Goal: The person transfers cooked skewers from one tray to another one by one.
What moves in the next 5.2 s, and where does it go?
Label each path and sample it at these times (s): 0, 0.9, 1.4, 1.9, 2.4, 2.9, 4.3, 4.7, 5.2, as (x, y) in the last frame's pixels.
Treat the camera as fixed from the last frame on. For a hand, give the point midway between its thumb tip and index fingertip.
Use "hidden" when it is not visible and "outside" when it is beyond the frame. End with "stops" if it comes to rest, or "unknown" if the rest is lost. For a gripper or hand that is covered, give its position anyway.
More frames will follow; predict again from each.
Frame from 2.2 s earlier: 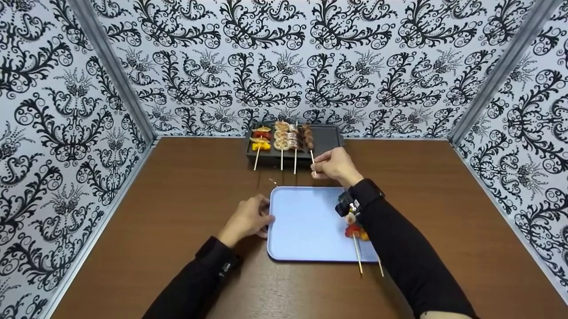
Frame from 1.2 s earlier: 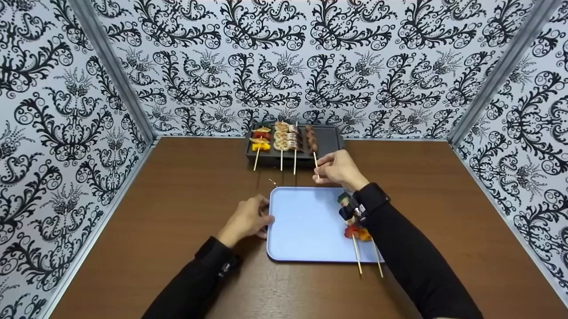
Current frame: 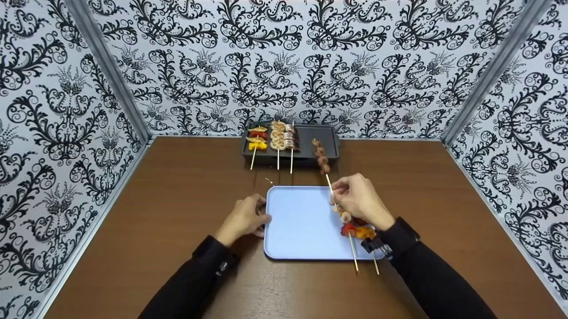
brown meatball skewer: (325, 166) (332, 197) (335, 210) (338, 217) (335, 221) stops
right hand: (335, 194) (343, 229) (348, 242) (349, 250) (345, 251) (342, 251) (376, 198) (375, 209) (376, 212)

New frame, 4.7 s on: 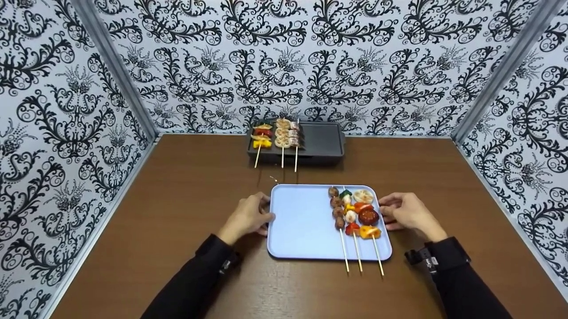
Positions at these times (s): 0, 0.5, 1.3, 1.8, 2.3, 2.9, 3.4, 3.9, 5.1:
left hand: (274, 211) (274, 212) (274, 211) (272, 203) (267, 180) (257, 158) stops

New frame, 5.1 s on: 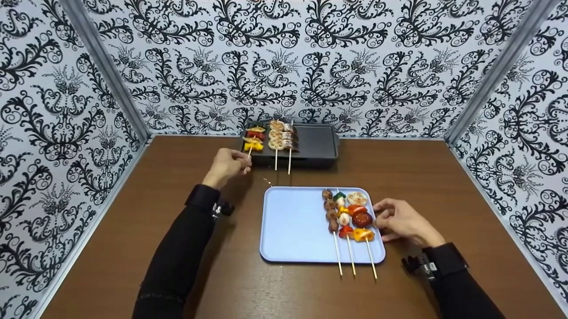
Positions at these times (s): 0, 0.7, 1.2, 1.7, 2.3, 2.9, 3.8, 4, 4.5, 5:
yellow, red and green pepper skewer: (253, 143) (253, 143) (256, 145) (263, 151) (274, 162) (292, 181) (305, 209) (306, 213) (308, 216) (312, 219)
left hand: (251, 163) (251, 165) (255, 170) (261, 178) (272, 193) (288, 216) (303, 243) (304, 246) (310, 249) (319, 255)

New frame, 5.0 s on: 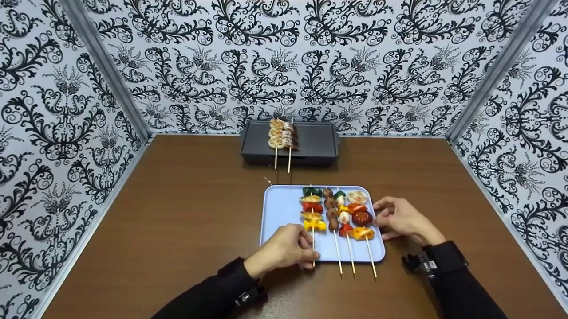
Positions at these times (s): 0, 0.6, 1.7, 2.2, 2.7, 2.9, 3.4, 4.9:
left hand: (318, 254) (316, 254) (275, 176) (273, 166) (277, 164) (277, 163) (279, 163) (270, 163)

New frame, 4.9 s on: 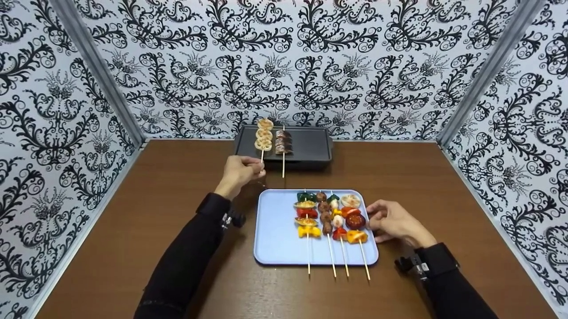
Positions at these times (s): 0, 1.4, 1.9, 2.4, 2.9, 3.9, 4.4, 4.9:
lotus root slice skewer: (264, 143) (263, 161) (267, 172) (264, 184) (266, 196) (283, 221) (283, 226) (283, 227)
left hand: (264, 167) (265, 194) (266, 207) (263, 218) (266, 231) (281, 256) (283, 260) (283, 262)

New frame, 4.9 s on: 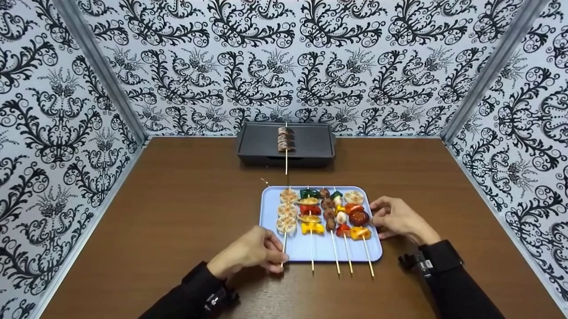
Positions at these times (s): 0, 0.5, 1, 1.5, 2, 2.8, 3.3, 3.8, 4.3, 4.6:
left hand: (286, 258) (291, 259) (290, 258) (286, 244) (279, 225) (272, 188) (271, 175) (280, 168) (286, 167) (287, 166)

